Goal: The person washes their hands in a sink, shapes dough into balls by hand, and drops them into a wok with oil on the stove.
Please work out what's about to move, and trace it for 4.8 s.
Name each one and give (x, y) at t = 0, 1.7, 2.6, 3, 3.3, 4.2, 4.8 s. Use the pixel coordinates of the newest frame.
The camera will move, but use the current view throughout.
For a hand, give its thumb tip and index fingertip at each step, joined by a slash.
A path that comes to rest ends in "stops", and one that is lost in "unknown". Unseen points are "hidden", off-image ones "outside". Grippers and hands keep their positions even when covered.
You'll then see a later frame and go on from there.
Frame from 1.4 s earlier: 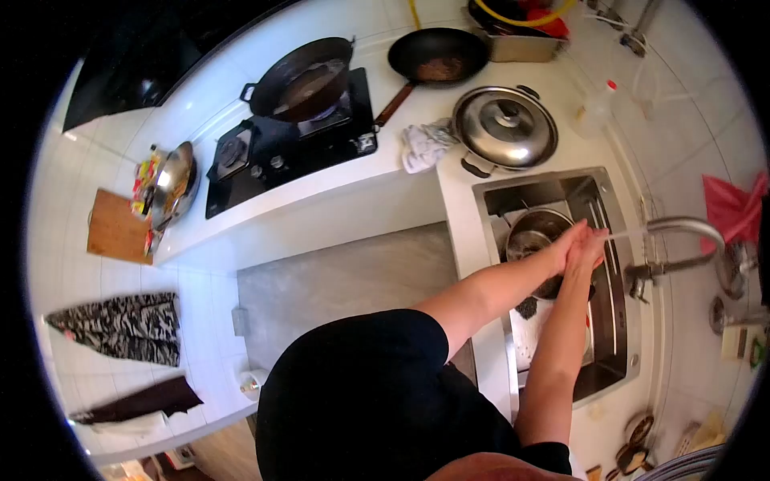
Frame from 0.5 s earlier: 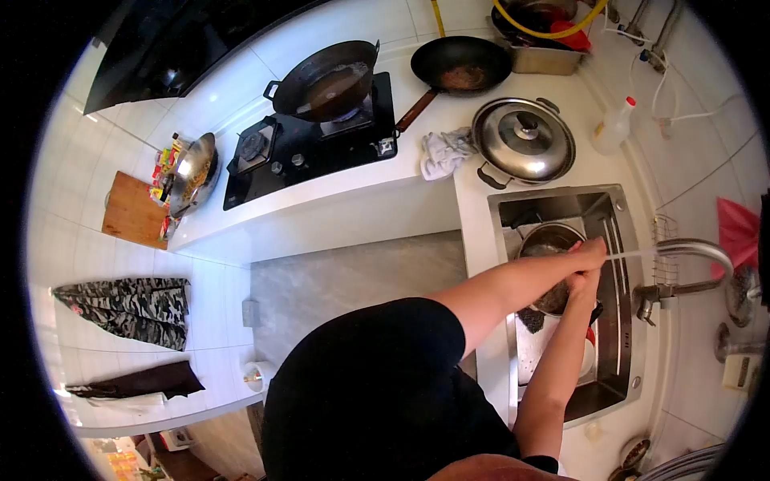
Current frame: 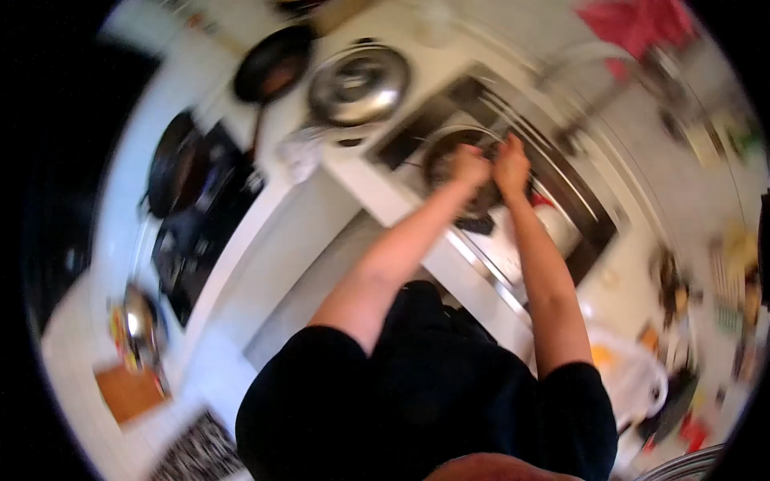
left hand: (483, 155)/(479, 150) (535, 235)/(544, 212) (593, 445)/(611, 445) (604, 417)/(613, 403) (606, 416)/(613, 400) (616, 402)/(625, 407) (617, 400)/(619, 412)
right hand: (505, 145)/(519, 137) (543, 237)/(537, 232) (589, 445)/(598, 439) (587, 446)/(591, 441) (587, 441)/(584, 435) (596, 452)/(606, 447) (593, 442)/(606, 438)

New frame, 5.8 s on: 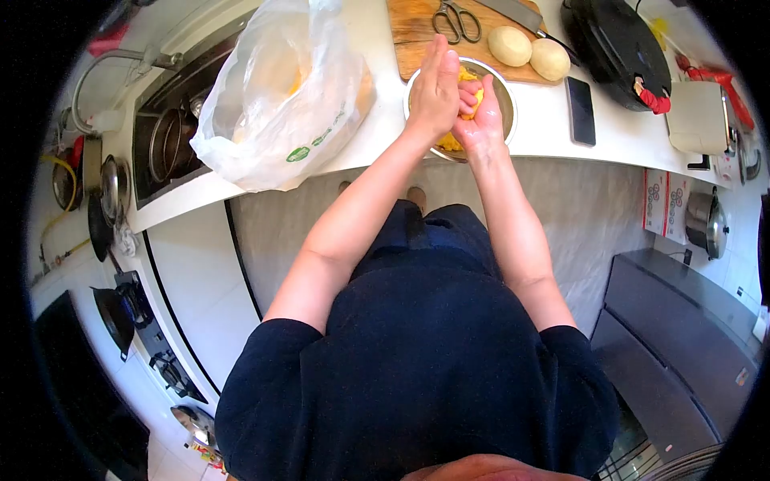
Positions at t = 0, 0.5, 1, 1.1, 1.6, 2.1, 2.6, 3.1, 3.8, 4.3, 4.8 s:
yellow dough ball: (473, 101) (441, 92) (456, 85) (460, 84) (477, 76) (480, 87) (211, 223) (155, 363) (126, 353) (113, 348) (106, 320)
left hand: (446, 50)/(447, 46) (422, 62)/(457, 59) (420, 51)/(479, 53) (417, 50)/(480, 54) (443, 40)/(480, 44) (479, 71)/(458, 33) (173, 210)/(178, 169) (146, 365)/(134, 338) (129, 352)/(119, 357) (113, 347)/(108, 354) (149, 366)/(146, 372)
right hand: (492, 76)/(477, 82) (459, 75)/(464, 48) (446, 71)/(450, 32) (446, 74)/(448, 34) (522, 70)/(482, 45) (510, 81)/(480, 56) (166, 283)/(151, 210) (158, 379)/(140, 360) (118, 343)/(122, 353) (106, 343)/(113, 350) (108, 324)/(106, 322)

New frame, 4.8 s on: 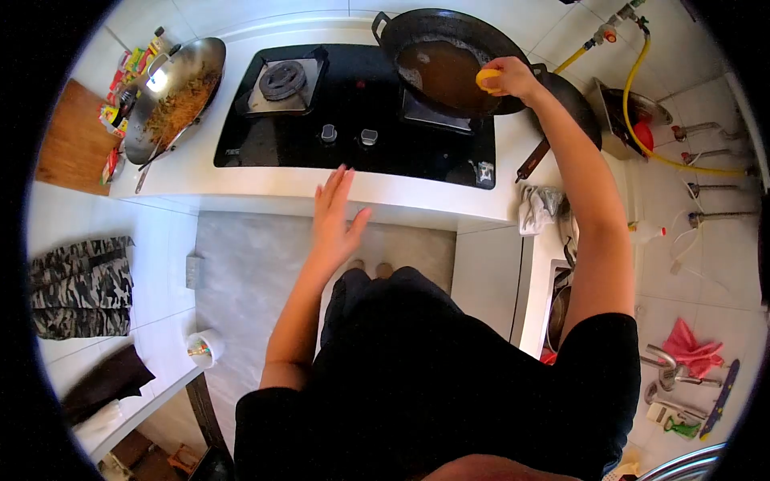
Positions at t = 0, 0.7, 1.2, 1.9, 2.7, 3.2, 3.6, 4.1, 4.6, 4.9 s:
yellow dough ball: (490, 81) (463, 101) hidden hidden hidden hidden hidden hidden hidden hidden
left hand: (367, 208)/(351, 172) (335, 242)/(320, 217) (341, 245)/(330, 220) (450, 417)/(466, 410) outside outside outside outside outside outside
right hand: (483, 80)/(483, 72) (470, 101)/(456, 97) (557, 69)/(550, 49) outside outside outside outside outside outside outside

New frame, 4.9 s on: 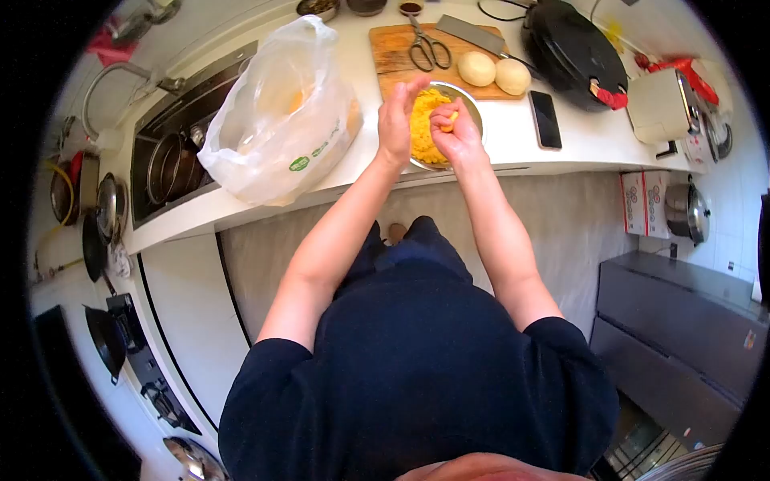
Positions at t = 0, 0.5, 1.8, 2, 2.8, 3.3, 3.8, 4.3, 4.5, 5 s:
yellow dough ball: (449, 120) (257, 173) hidden hidden (90, 355) (90, 360) (115, 363) hidden hidden hidden
left hand: (396, 85)/(424, 80) (216, 148)/(239, 118) (115, 382)/(113, 383) (102, 374)/(102, 375) (148, 414)/(150, 410) (159, 411)/(161, 409) (158, 402)/(159, 403) (156, 404)/(157, 404) (152, 404)/(153, 403) (125, 370)/(122, 367)
right hand: (461, 97)/(451, 103) (212, 220)/(206, 153) (113, 363)/(121, 371) (104, 357)/(111, 368) (84, 355)/(89, 360) (93, 364)/(93, 361) (115, 365)/(114, 363) (77, 366)/(76, 366) (69, 334)/(65, 328) (78, 293)/(74, 276)

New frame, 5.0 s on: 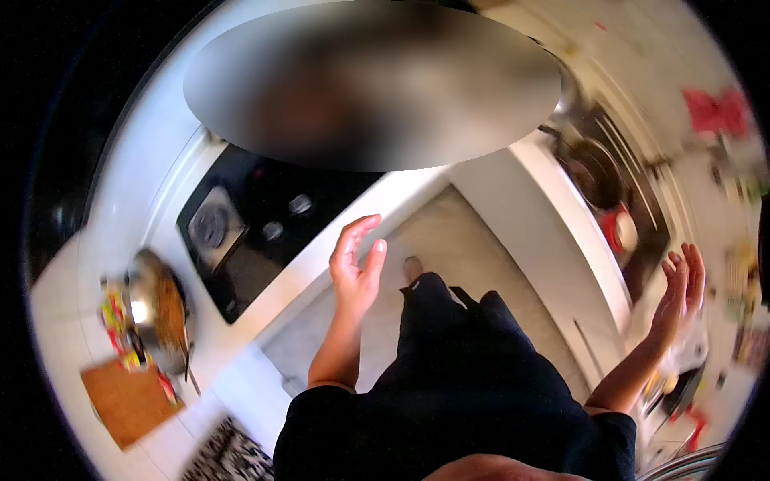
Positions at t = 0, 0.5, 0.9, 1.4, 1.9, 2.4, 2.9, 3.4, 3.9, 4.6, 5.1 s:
yellow dough ball: hidden hidden hidden (653, 378) (666, 385) (660, 385) (665, 383) (664, 389) (665, 389) (666, 388) (672, 393)
left hand: (385, 245)/(378, 225) (641, 389)/(648, 380) (645, 395)/(645, 385) (651, 390)/(649, 387) (672, 373)/(671, 377) (662, 374)/(664, 377) (669, 372)/(669, 376) (677, 382)/(675, 377) (672, 378)/(672, 376) (676, 375)/(679, 381) (681, 380)/(681, 380)
right hand: (686, 268)/(693, 250) (671, 429)/(674, 426) (648, 386)/(657, 377) (651, 384)/(652, 376) (670, 393)/(670, 385) (662, 391)/(666, 385) (670, 391)/(670, 382) (670, 389)/(671, 379) (676, 401)/(676, 387) (680, 399)/(672, 396) (673, 402)/(681, 391)

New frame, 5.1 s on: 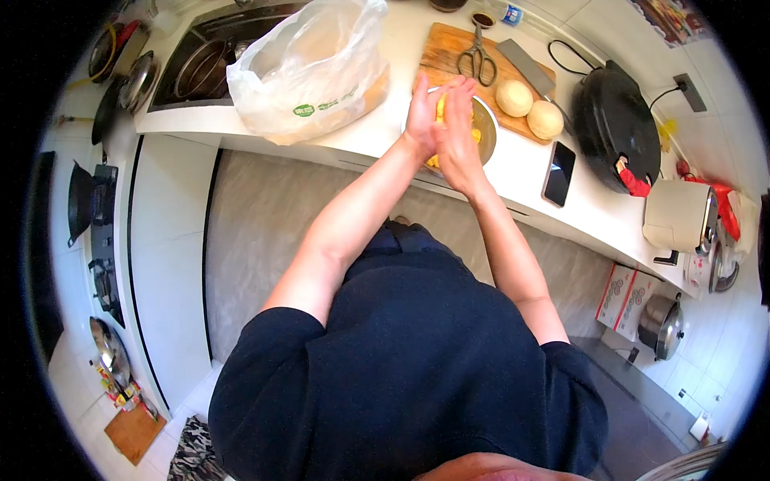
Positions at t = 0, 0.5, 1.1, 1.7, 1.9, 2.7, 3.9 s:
yellow dough ball: (440, 109) (464, 121) (222, 146) (97, 236) (90, 238) (72, 219) hidden
left hand: (422, 73)/(467, 79) (446, 80)/(449, 72) (196, 134)/(211, 109) (87, 240)/(86, 227) (87, 237)/(77, 240) (70, 226)/(72, 212) (89, 269)/(91, 272)
right hand: (440, 119)/(461, 86) (489, 119)/(464, 98) (233, 121)/(216, 124) (90, 215)/(91, 230) (87, 217)/(88, 234) (67, 223)/(69, 214) (80, 227)/(79, 226)

